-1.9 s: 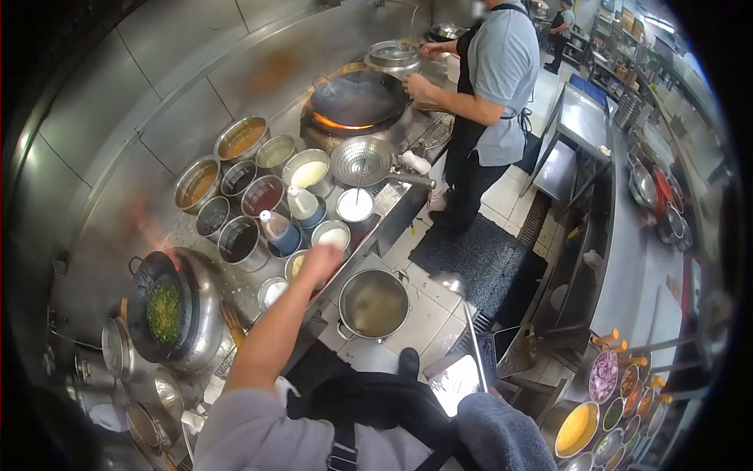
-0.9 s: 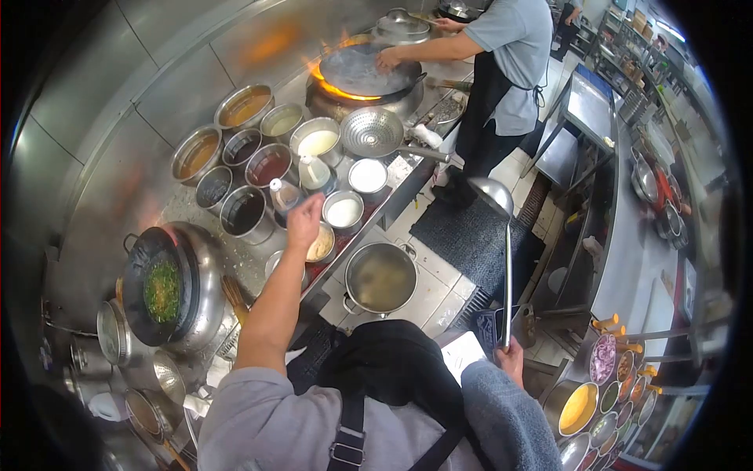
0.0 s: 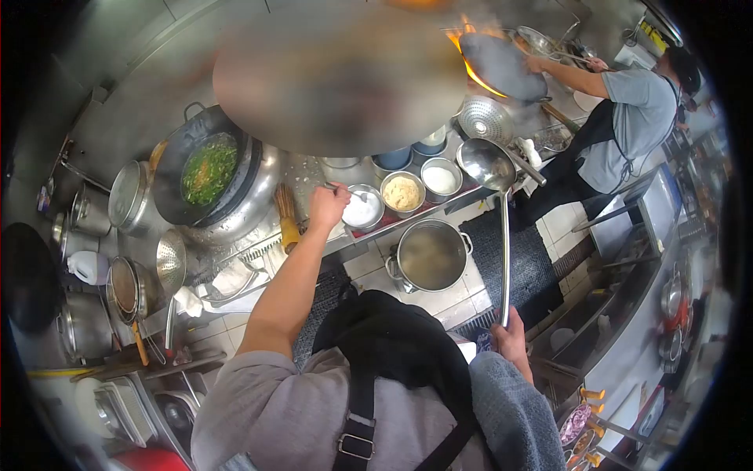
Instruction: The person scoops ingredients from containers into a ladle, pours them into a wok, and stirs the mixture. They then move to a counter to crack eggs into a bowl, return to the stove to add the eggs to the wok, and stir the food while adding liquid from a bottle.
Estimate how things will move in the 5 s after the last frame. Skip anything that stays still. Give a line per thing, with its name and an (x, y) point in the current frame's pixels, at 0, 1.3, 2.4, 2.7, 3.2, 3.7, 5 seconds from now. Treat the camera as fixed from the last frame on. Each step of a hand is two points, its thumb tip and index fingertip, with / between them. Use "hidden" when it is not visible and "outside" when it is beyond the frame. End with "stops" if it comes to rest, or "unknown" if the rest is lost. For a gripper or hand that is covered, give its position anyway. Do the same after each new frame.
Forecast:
long steel ladle with wooden grip: (505, 230) (482, 222) (488, 232) (480, 241) (474, 242) (525, 247) (496, 248)
small metal seasoning spoon: (349, 193) (324, 199) (341, 193) (331, 196) (362, 173) (384, 184) (403, 165)
left hand: (343, 185)/(345, 190) (314, 193)/(321, 194) (332, 185)/(339, 188) (320, 187)/(326, 189) (365, 167)/(365, 171) (378, 176)/(383, 178) (398, 157)/(399, 159)
right hand: (495, 324)/(497, 311) (499, 326)/(497, 308) (497, 333)/(496, 314) (497, 339)/(498, 311) (512, 342)/(503, 306) (533, 344)/(534, 306) (523, 340)/(514, 308)

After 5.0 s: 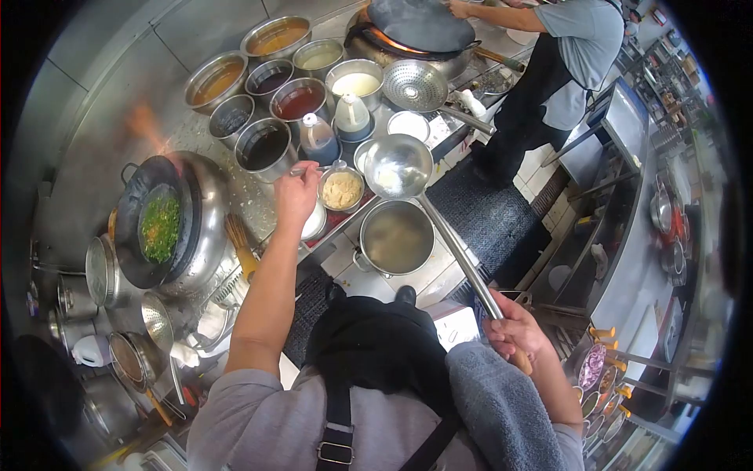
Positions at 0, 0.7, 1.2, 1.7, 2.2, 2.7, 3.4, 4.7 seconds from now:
long steel ladle with wooden grip: (442, 231) (495, 235) (476, 221) (507, 210) (517, 221) (508, 204) (346, 178) (142, 269)
small metal seasoning spoon: (321, 168) (360, 156) (332, 154) (385, 124) (393, 122) (392, 113) (296, 220) hidden
left hand: (313, 163)/(316, 163) (348, 151)/(354, 152) (328, 147)/(333, 147) (383, 116)/(384, 121) (385, 111)/(390, 118) (378, 106)/(383, 108) (287, 207)/(291, 224) (263, 430)/(263, 428)
right hand: (495, 325)/(480, 289) (515, 330)/(511, 295) (502, 308)/(496, 270) (522, 297)/(518, 262) (529, 306)/(527, 275) (521, 288)/(520, 257) (450, 272)/(414, 229) (156, 277)/(158, 255)

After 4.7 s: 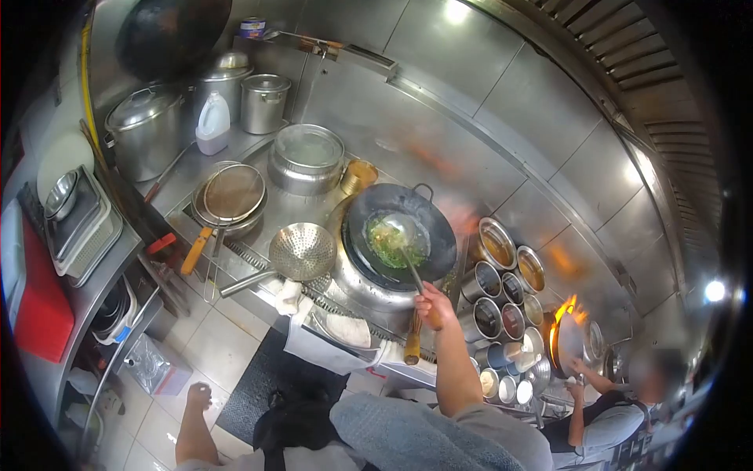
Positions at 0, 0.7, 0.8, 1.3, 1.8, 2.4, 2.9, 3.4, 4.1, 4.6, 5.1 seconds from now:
long steel ladle with wooden grip: (411, 264) (436, 273) (443, 282) (351, 117) (280, 88) (305, 158) (326, 167) (318, 188) (338, 303) (409, 362) (435, 359)
wide strainer with wooden handle: (227, 201) (227, 201) (227, 201) (227, 201) (227, 201) (227, 201) (227, 201) (227, 196) (228, 195) (207, 129) (233, 196)
fine mesh sieve with wire handle: (233, 192) (233, 192) (233, 192) (233, 192) (233, 192) (233, 192) (233, 192) (233, 192) (235, 189) (220, 125) (234, 185)
left hand: (208, 387)/(210, 386) (202, 404)/(204, 407) (196, 402)/(200, 409) (154, 339)/(153, 330) (164, 370)/(171, 375) (144, 340)/(146, 336) (155, 331)/(157, 324) (196, 238)/(200, 240) (178, 238)/(182, 236) (164, 191)/(169, 191) (200, 237)/(201, 241)
right hand: (424, 291)/(422, 278) (444, 339)/(451, 312) (445, 342)/(454, 316) (318, 167)/(341, 143) (253, 129)/(273, 107) (303, 159)/(306, 162) (327, 186)/(333, 177) (305, 242)/(317, 212) (332, 401)/(344, 366) (392, 452)/(408, 424) (412, 418)/(425, 399)

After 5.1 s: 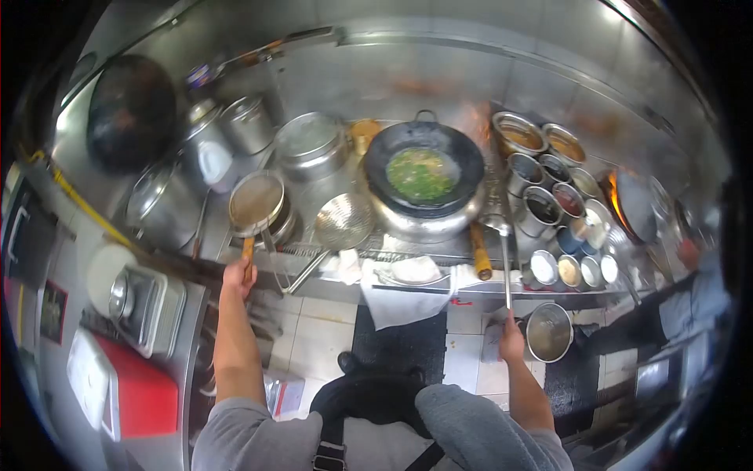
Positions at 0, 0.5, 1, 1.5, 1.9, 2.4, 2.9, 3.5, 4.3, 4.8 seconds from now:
left hand: (246, 254)/(249, 257) (311, 254)/(316, 251) (381, 363)/(387, 362) (409, 401)/(414, 401) (470, 422)/(473, 421) outside outside outside unknown
right hand: (506, 334)/(512, 308) (456, 366)/(447, 340) outside/(257, 463) unknown

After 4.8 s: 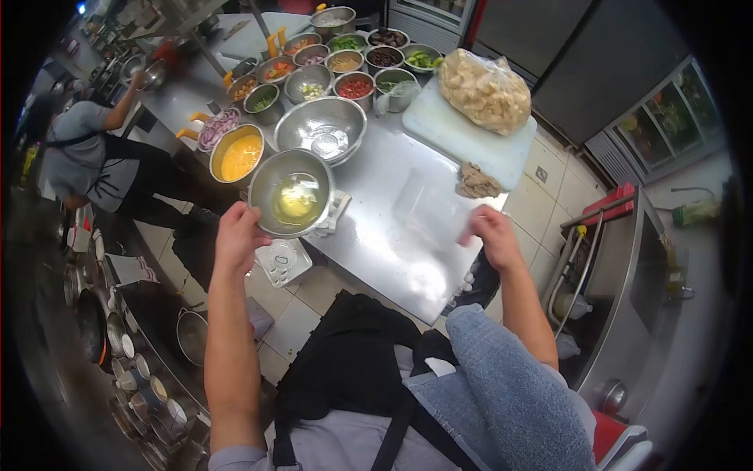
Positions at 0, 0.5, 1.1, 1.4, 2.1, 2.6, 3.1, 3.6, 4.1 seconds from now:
small steel bowl of egg whites: (291, 193) (276, 206) (223, 260) (187, 370) outside outside outside outside outside
clear plastic tub: (433, 208) (521, 227) hidden hidden hidden hidden hidden hidden hidden
left hand: (256, 206)/(256, 210) (243, 217)/(241, 223) (193, 285)/(195, 288) (182, 400)/(186, 401) outside outside outside outside outside
right hand: (476, 213)/(472, 221) (538, 240)/(531, 245) (375, 224)/(365, 216) (290, 390)/(278, 386) outside outside outside outside outside

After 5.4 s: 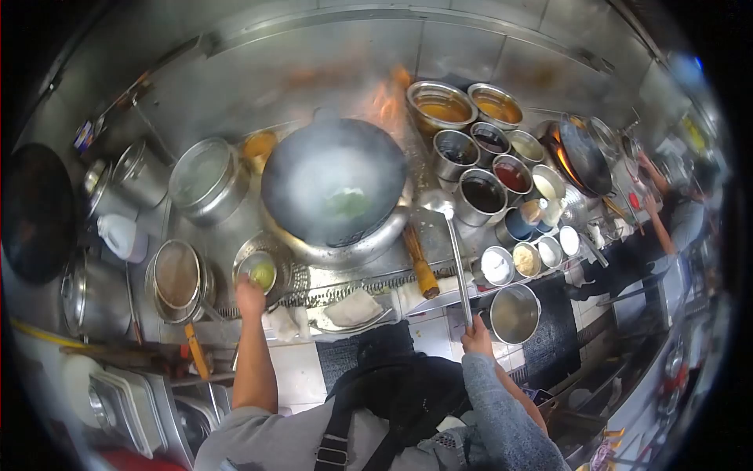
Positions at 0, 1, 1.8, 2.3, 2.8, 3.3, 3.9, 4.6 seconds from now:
long steel ladle with wooden grip: (455, 253) (578, 227) (579, 218) (580, 211) (584, 214) (581, 206) (478, 261) (459, 267)
left hand: (256, 278)/(248, 275) (554, 190)/(552, 185) (546, 192)/(543, 190) (544, 188)/(543, 183) (442, 216)/(436, 209) (383, 305)/(372, 295) (278, 394)/(272, 377) (273, 411)/(270, 399)
right hand: (465, 332)/(470, 316) (591, 266)/(597, 244) (597, 259)/(596, 232) (601, 231)/(593, 222) (601, 242)/(597, 228) (607, 239)/(602, 224) (511, 297)/(514, 304) (480, 309)/(479, 291)

